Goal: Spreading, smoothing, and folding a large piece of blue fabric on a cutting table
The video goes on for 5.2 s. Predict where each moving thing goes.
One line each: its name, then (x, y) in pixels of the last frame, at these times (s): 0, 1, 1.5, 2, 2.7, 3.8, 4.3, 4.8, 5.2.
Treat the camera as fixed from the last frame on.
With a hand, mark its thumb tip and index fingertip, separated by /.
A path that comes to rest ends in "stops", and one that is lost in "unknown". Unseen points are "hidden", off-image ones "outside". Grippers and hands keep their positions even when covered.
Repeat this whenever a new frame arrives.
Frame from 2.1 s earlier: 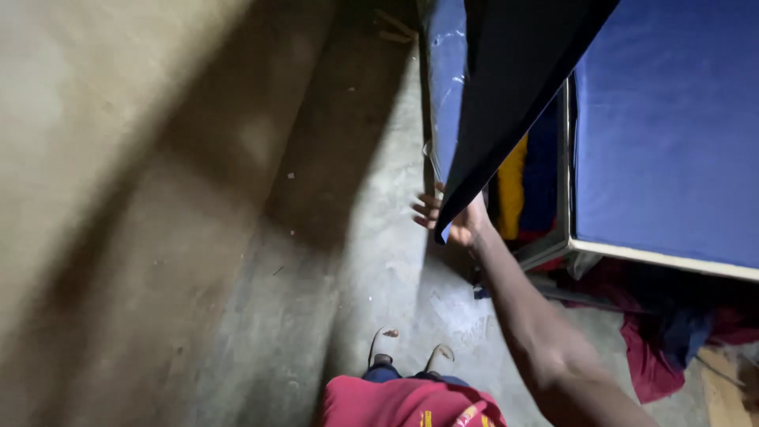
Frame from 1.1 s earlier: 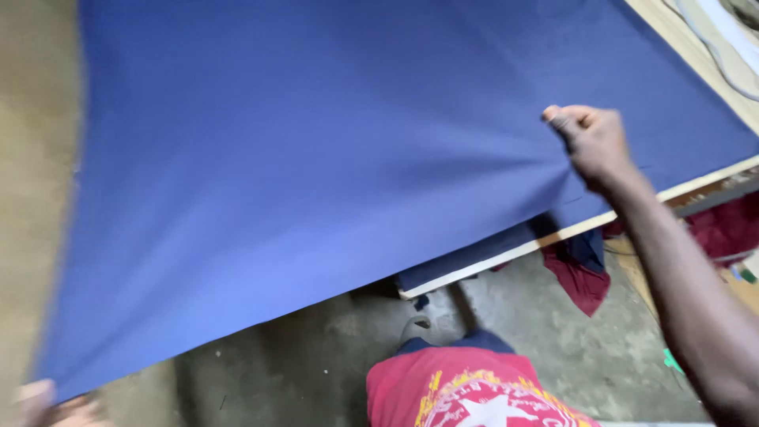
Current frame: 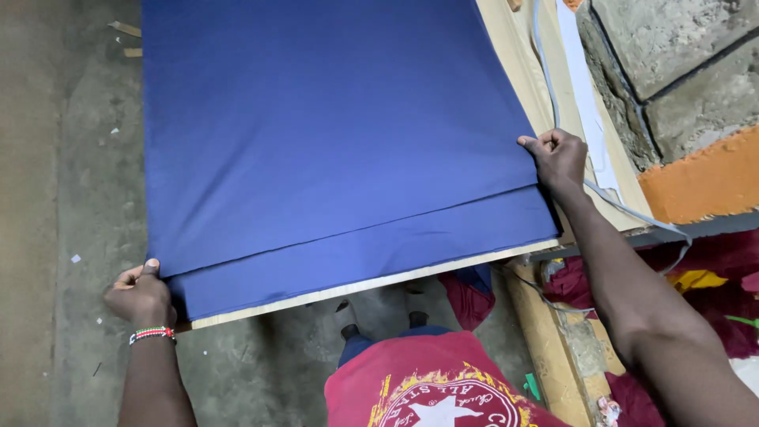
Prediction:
large blue fabric sheet: (332, 119) (329, 130) (338, 143) (349, 169) (352, 163) (351, 168) stops
left hand: (153, 260)/(153, 268) (157, 277)/(145, 283) (161, 289)/(149, 298) (164, 294)/(158, 300) (165, 300)/(159, 308) (163, 309)/(161, 318) stops
right hand: (520, 137)/(539, 152) (532, 188)/(544, 187) (538, 196)/(549, 198) (541, 200)/(553, 203) (546, 200)/(557, 202) (546, 208)/(558, 213) (552, 209)/(561, 212) (550, 209)/(561, 213) (551, 211)/(562, 218)

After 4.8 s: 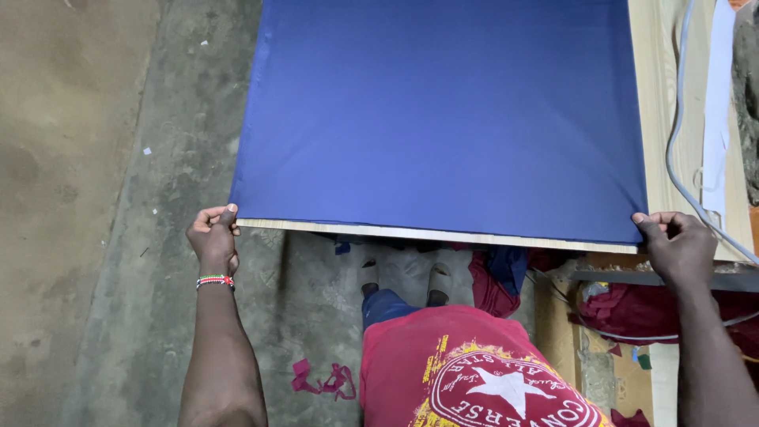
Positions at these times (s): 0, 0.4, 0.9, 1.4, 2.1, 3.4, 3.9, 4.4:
large blue fabric sheet: (441, 119) (441, 118) (440, 117) (438, 120) (441, 117) (435, 50) stops
left hand: (234, 205)/(229, 211) (232, 205)/(228, 211) (234, 204)/(229, 210) (234, 205)/(230, 210) (235, 207)/(230, 210) (235, 169)/(215, 167) (411, 77)/(386, 43) (411, 81)/(387, 47)
right hand: (638, 215)/(648, 224) (639, 218)/(648, 229) (639, 219)/(647, 230) (641, 222)/(645, 234) (639, 231)/(645, 242) (352, 179)/(347, 135) (349, 179)/(358, 143) (493, 95)/(514, 64)

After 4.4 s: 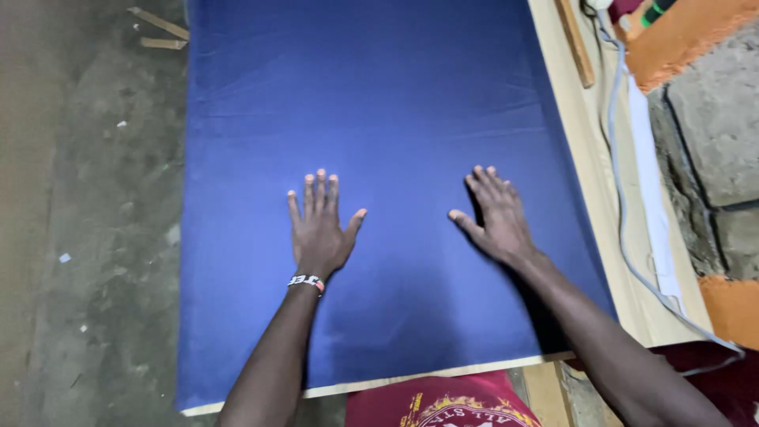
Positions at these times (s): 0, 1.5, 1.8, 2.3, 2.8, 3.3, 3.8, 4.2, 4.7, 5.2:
left hand: (365, 212)/(333, 179) (566, 139)/(554, 105) (565, 140)/(555, 108) (568, 136)/(554, 109) (568, 138)/(551, 112) (564, 139)/(551, 103) (557, 143)/(552, 116) (569, 139)/(553, 108) (576, 201)/(569, 169) (577, 204)/(572, 171)
right hand: (450, 216)/(464, 181) (523, 209)/(549, 175) (539, 133)/(543, 119) (511, 84)/(531, 55) (512, 85)/(534, 55) (524, 44)/(533, 46) (537, 115)/(548, 92) (547, 220)/(564, 191) (551, 230)/(562, 202) (558, 253)/(571, 227)

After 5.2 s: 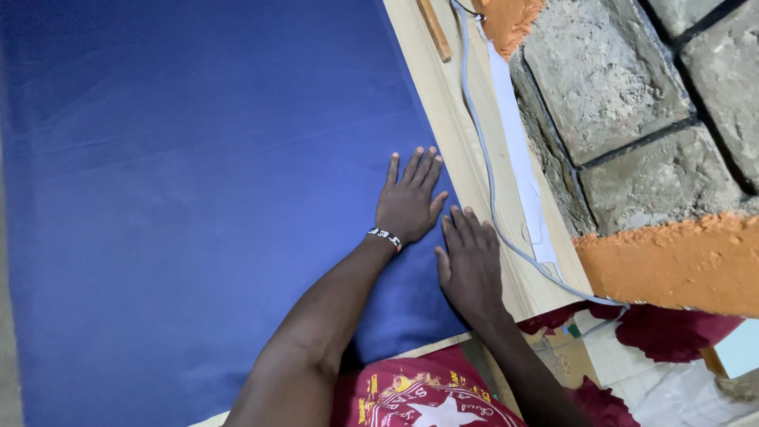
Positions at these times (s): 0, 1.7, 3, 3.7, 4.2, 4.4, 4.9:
left hand: (449, 193)/(442, 159) (89, 398)/(76, 382) (90, 292)/(96, 284) (39, 405)/(69, 366) outside/(78, 411) outside outside
right hand: (435, 247)/(445, 218) (426, 208)/(432, 197) outside/(50, 400) (15, 331)/(27, 287) (43, 376)/(34, 326) outside/(1, 389) outside

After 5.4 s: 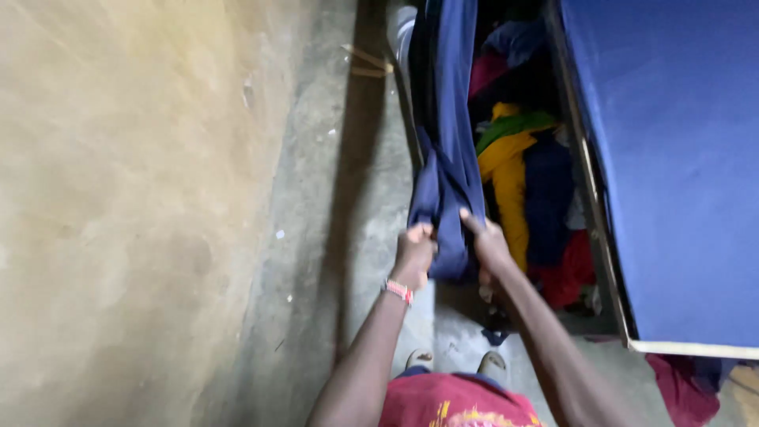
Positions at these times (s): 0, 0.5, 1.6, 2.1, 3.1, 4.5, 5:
large blue fabric sheet: (448, 142) (481, 182) (488, 169) (492, 166) (493, 207) (530, 242) (495, 235)
left hand: (436, 249)/(438, 240) (456, 258)/(461, 253) (508, 230)/(506, 242) (505, 240)/(500, 248) (494, 281)/(476, 268) (471, 296)/(458, 302) (506, 323)/(490, 331)
right hand: (456, 211)/(457, 214) (526, 224)/(516, 238) (525, 244)/(518, 252) (516, 255)/(514, 237) (522, 262)/(511, 257) (597, 353)/(593, 379) (509, 327)/(513, 333)

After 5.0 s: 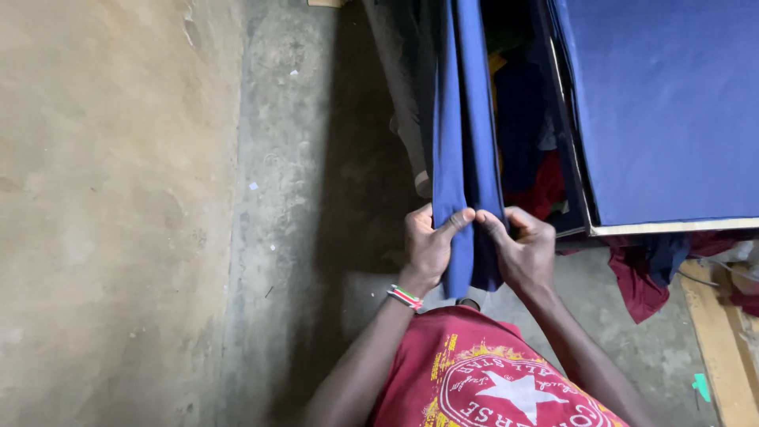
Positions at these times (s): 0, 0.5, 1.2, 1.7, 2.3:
large blue fabric sheet: (463, 130) (454, 122) (439, 113) (432, 107) (426, 92)
left hand: (475, 209)/(461, 219) (461, 218)/(447, 232) (446, 230)/(445, 232) (450, 224)/(451, 231) (438, 210)/(444, 228)
right hand: (478, 214)/(482, 220) (469, 229)/(480, 227) (455, 248)/(456, 242) (456, 240)/(457, 232) (447, 229)/(445, 225)

